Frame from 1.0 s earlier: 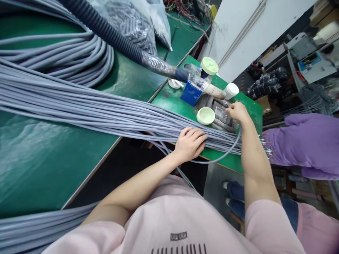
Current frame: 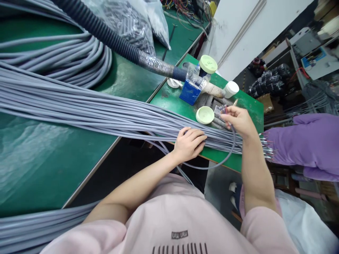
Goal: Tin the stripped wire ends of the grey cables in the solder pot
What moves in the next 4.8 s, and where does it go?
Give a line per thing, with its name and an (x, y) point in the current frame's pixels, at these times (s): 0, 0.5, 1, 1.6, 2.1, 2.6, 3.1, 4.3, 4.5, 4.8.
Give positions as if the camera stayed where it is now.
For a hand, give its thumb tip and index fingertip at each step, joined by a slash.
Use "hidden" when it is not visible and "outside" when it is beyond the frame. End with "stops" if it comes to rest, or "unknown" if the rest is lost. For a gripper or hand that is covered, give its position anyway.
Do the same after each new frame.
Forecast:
grey cable with stripped end: (228, 156) (211, 157) (213, 171) (214, 178) stops
left hand: (203, 143)/(207, 139) (212, 154)/(212, 151) (210, 155)/(206, 167) (213, 163)/(212, 169) (213, 163)/(213, 168) (212, 163)/(210, 171) (211, 159)/(212, 161) (214, 163)/(215, 155) stops
right hand: (220, 116)/(220, 114) (207, 153)/(206, 140) (214, 174)/(210, 176) (214, 181)/(210, 182) (214, 181)/(210, 183) (213, 180)/(211, 182) (213, 182)/(210, 183) stops

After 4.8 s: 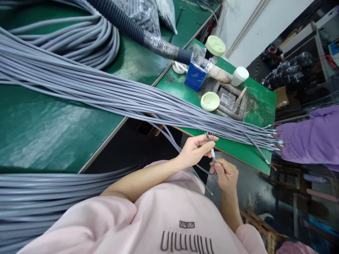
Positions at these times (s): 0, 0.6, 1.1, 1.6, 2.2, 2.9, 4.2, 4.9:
grey cable with stripped end: (214, 159) (214, 159) (214, 160) (222, 186) (206, 179) stops
left hand: (217, 142)/(219, 140) (213, 141)/(219, 138) (213, 141)/(219, 140) (219, 157)/(222, 153) (205, 125)/(206, 123) (232, 127)/(230, 124) (220, 147)/(215, 146) (217, 139)/(212, 137)
right hand: (216, 164)/(210, 168) (215, 164)/(210, 169) (214, 165)/(209, 167) (229, 181)/(224, 187) (213, 164)/(209, 163) (227, 157)/(220, 152) (218, 165)/(213, 163) (212, 162)/(208, 161)

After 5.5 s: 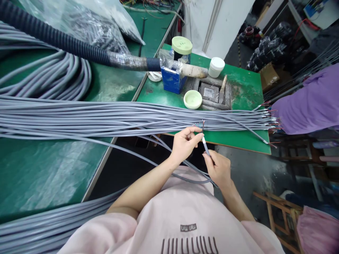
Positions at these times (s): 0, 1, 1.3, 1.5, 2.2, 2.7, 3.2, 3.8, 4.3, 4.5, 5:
grey cable with stripped end: (207, 151) (220, 176) (217, 166) (215, 164) (210, 149) (212, 136) (213, 134) (224, 127) stops
left hand: (203, 134)/(202, 131) (217, 152)/(222, 152) (218, 139)/(216, 142) (213, 135)/(211, 138) (203, 127)/(202, 125) (190, 122)/(190, 120) stops
right hand: (205, 156)/(203, 156) (221, 143)/(212, 146) (218, 138)/(215, 137) (215, 137)/(213, 136) (206, 110)/(206, 116) (193, 92)/(197, 99) (194, 93)/(196, 98) (219, 86)/(219, 92) (217, 88)/(217, 91) (217, 88)/(217, 92) (217, 85)/(218, 91)

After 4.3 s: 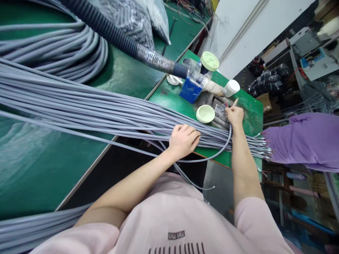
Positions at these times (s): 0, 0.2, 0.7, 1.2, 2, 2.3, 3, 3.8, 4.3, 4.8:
grey cable with stripped end: (225, 147) (224, 147) (226, 147) (216, 158) (213, 164) (227, 153) (226, 147) (227, 150) (216, 175) (216, 180)
left hand: (199, 137)/(199, 135) (199, 137)/(199, 135) (199, 137)/(200, 135) (204, 133)/(205, 131) (212, 133)/(209, 136) (203, 133)/(203, 132) (196, 131)/(197, 129) (197, 131)/(198, 129) (217, 148)/(216, 147) (218, 158)/(218, 149)
right hand: (227, 108)/(226, 111) (227, 108)/(226, 111) (230, 107)/(228, 112) (217, 119)/(214, 126) (213, 130)/(211, 133) (237, 113)/(236, 119) (226, 111)/(226, 114) (233, 117)/(229, 115) (218, 148)/(216, 137) (220, 159)/(223, 146)

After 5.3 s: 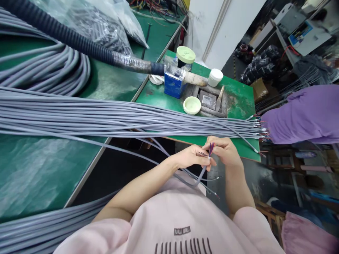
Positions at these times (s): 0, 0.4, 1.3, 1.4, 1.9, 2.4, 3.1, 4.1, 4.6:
grey cable with stripped end: (203, 171) (205, 164) (196, 163) (196, 162) (224, 156) (220, 118) (220, 117) (225, 105) (219, 166)
left hand: (211, 163)/(213, 165) (219, 152)/(217, 157) (216, 147)/(212, 150) (212, 143)/(210, 145) (202, 127)/(204, 124) (180, 124)/(181, 116) (180, 124)/(180, 116) (179, 124)/(180, 116) (207, 139)/(210, 140)
right hand: (212, 150)/(205, 148) (225, 134)/(222, 138) (222, 137)/(217, 139) (221, 140)/(216, 139) (216, 133)/(214, 124) (203, 91)/(201, 93) (200, 89)/(198, 92) (217, 85)/(215, 88) (214, 156)/(211, 149)

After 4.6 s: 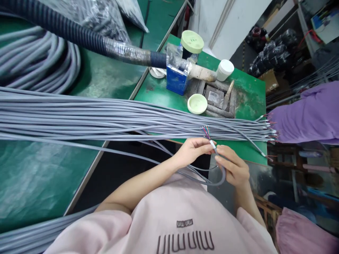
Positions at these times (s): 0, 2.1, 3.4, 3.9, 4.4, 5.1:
grey cable with stripped end: (222, 169) (149, 162) stops

